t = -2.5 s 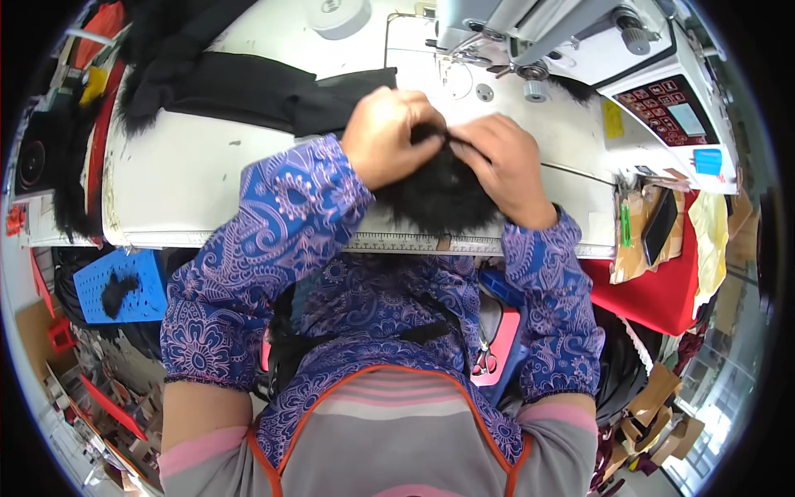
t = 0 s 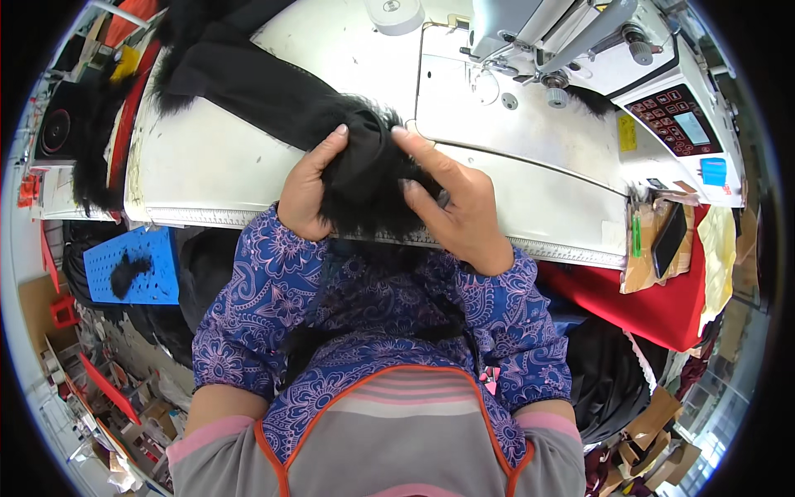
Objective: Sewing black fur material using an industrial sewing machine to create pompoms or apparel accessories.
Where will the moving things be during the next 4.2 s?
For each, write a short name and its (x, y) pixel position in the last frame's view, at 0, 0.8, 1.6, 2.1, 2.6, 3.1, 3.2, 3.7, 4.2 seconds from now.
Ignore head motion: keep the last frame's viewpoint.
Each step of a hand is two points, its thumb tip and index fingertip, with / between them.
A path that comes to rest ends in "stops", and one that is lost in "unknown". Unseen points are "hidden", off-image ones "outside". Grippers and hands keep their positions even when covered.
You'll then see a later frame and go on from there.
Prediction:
black garment sleeve with fur cuff: (363, 162) (380, 149) (362, 136) (380, 140) (377, 153) (379, 151) (373, 142) (418, 102) (443, 101)
left hand: (338, 128)/(369, 127) (322, 115)/(329, 79) (347, 155)/(360, 118) (360, 145)/(373, 108) (368, 144)/(378, 125) (378, 153)/(372, 136) (381, 153)/(374, 135) (404, 128)/(402, 117) (428, 111)/(449, 74)
right hand: (407, 184)/(403, 139) (417, 171)/(428, 155) (404, 153)/(404, 127) (396, 154)/(402, 131) (403, 160)/(406, 138) (402, 151)/(404, 131) (408, 154)/(406, 135) (437, 146)/(430, 132) (469, 138)/(462, 126)

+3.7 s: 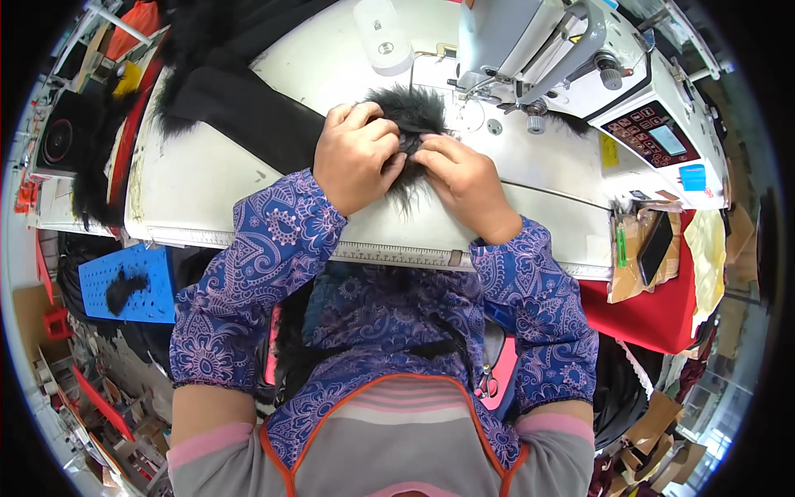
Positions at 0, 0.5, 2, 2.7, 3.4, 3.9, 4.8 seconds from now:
black garment sleeve with fur cuff: (410, 130) (433, 129) (437, 118) (436, 121) (444, 127) stops
left hand: (396, 156)/(394, 145) (419, 138)/(439, 102) (406, 136)/(422, 126) (402, 136)/(411, 128) (425, 116)/(436, 107) (425, 137)/(432, 124) (436, 140)/(443, 127)
right hand: (427, 172)/(421, 159) (458, 164)/(451, 152) (451, 160)/(449, 145) (454, 154)/(451, 139) (467, 137)/(462, 125) (459, 146)/(456, 130) (458, 142)/(459, 132)

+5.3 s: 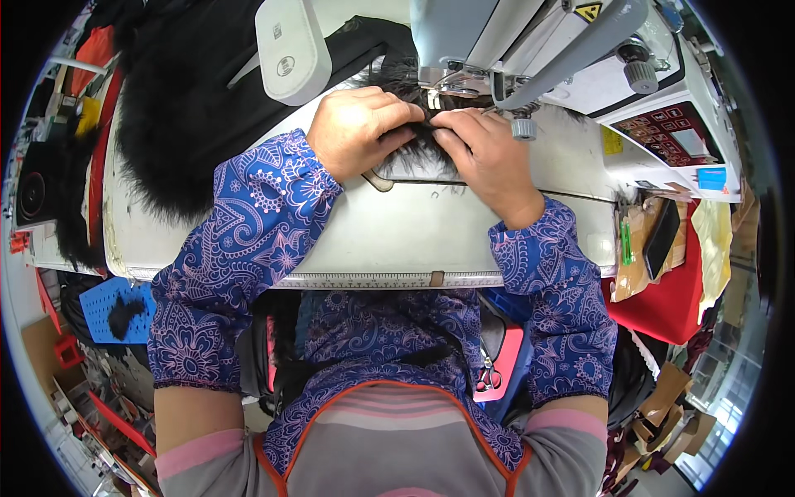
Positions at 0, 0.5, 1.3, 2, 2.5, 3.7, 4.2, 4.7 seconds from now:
left hand: (406, 132)/(416, 116) (395, 129)/(411, 120) (398, 141)/(412, 131) (399, 123)/(421, 109) (392, 125)/(421, 110) (393, 134)/(405, 117) (397, 135)/(421, 114) (399, 123)/(407, 109)
right hand: (440, 136)/(441, 120) (444, 144)/(433, 131) (453, 149)/(434, 133) (462, 126)/(444, 114) (464, 128)/(445, 113) (454, 141)/(451, 127) (449, 142)/(442, 128) (446, 142)/(442, 126)

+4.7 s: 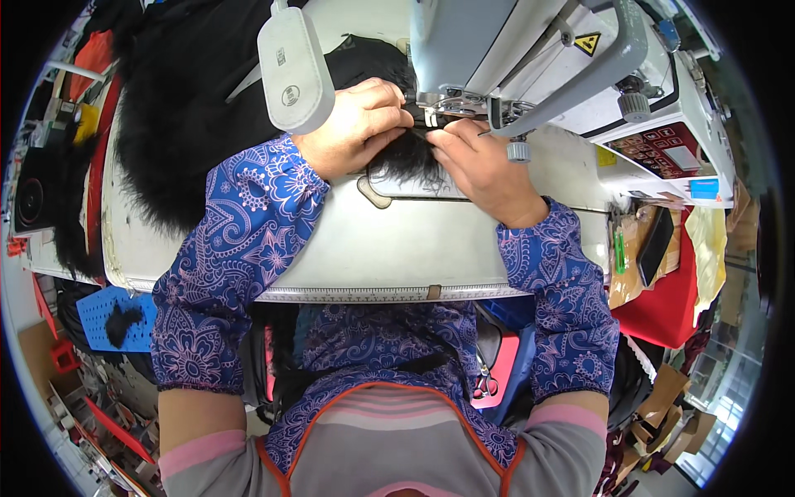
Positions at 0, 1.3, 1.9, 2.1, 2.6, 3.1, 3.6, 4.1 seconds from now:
left hand: (397, 139)/(405, 125) (378, 159)/(402, 148) (384, 155)/(402, 143) (392, 155)/(409, 142) (390, 154)/(406, 147) (390, 137)/(404, 132) (392, 131)/(408, 126) (388, 157)/(405, 144)
right hand: (443, 157)/(439, 141) (459, 163)/(442, 154) (460, 161)/(444, 153) (460, 159)/(445, 153) (465, 153)/(448, 146) (468, 140)/(449, 130) (468, 134)/(451, 123) (465, 150)/(454, 137)

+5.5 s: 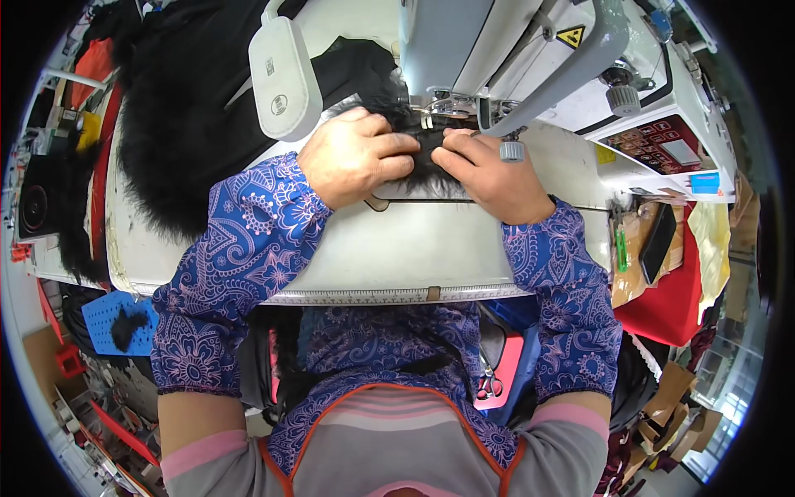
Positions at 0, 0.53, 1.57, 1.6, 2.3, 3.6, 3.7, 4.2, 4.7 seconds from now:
black garment sleeve with fur cuff: (425, 149) (417, 146) (416, 142) (416, 142) (420, 138) (415, 153) (417, 154) (415, 151) (409, 147)
left hand: (382, 167)/(402, 158) (380, 159)/(401, 148) (385, 141)/(412, 126) (384, 139)/(412, 124) (384, 137)/(414, 122) (390, 147)/(405, 137) (388, 150)/(404, 144) (395, 156)/(403, 147) (379, 168)/(390, 160)
right hand: (460, 170)/(442, 153) (456, 164)/(437, 152) (456, 151)/(436, 138) (456, 150)/(436, 137) (461, 139)/(436, 125) (453, 154)/(443, 145) (455, 157)/(443, 146) (451, 165)/(431, 154) (457, 166)/(431, 150)

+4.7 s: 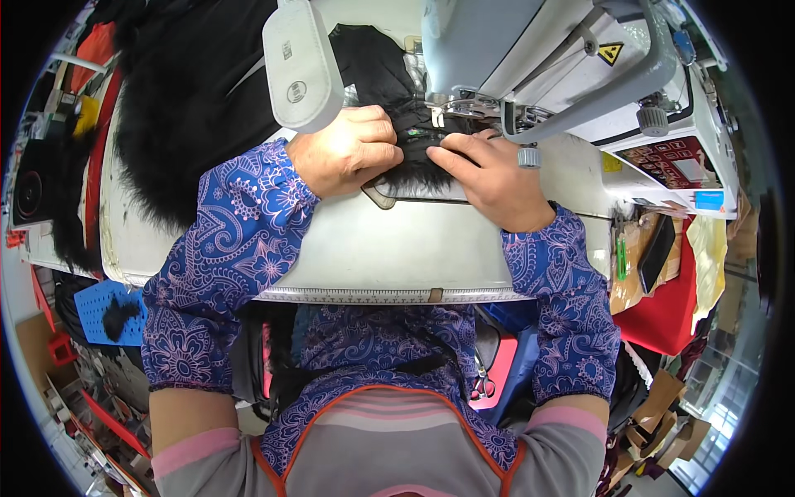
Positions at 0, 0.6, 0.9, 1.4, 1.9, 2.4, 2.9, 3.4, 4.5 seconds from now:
left hand: (385, 164)/(398, 156) (395, 139)/(413, 130) (400, 130)/(416, 122) (401, 127)/(418, 121) (391, 132)/(399, 120) (394, 155)/(409, 147) (391, 132)/(409, 125) (400, 135)/(410, 127) (396, 157)/(414, 141)
right hand: (465, 167)/(439, 149) (472, 154)/(449, 137) (470, 139)/(448, 129) (472, 132)/(448, 122) (471, 135)/(451, 124) (469, 158)/(453, 144) (471, 145)/(451, 134) (468, 139)/(451, 128) (454, 161)/(445, 146)

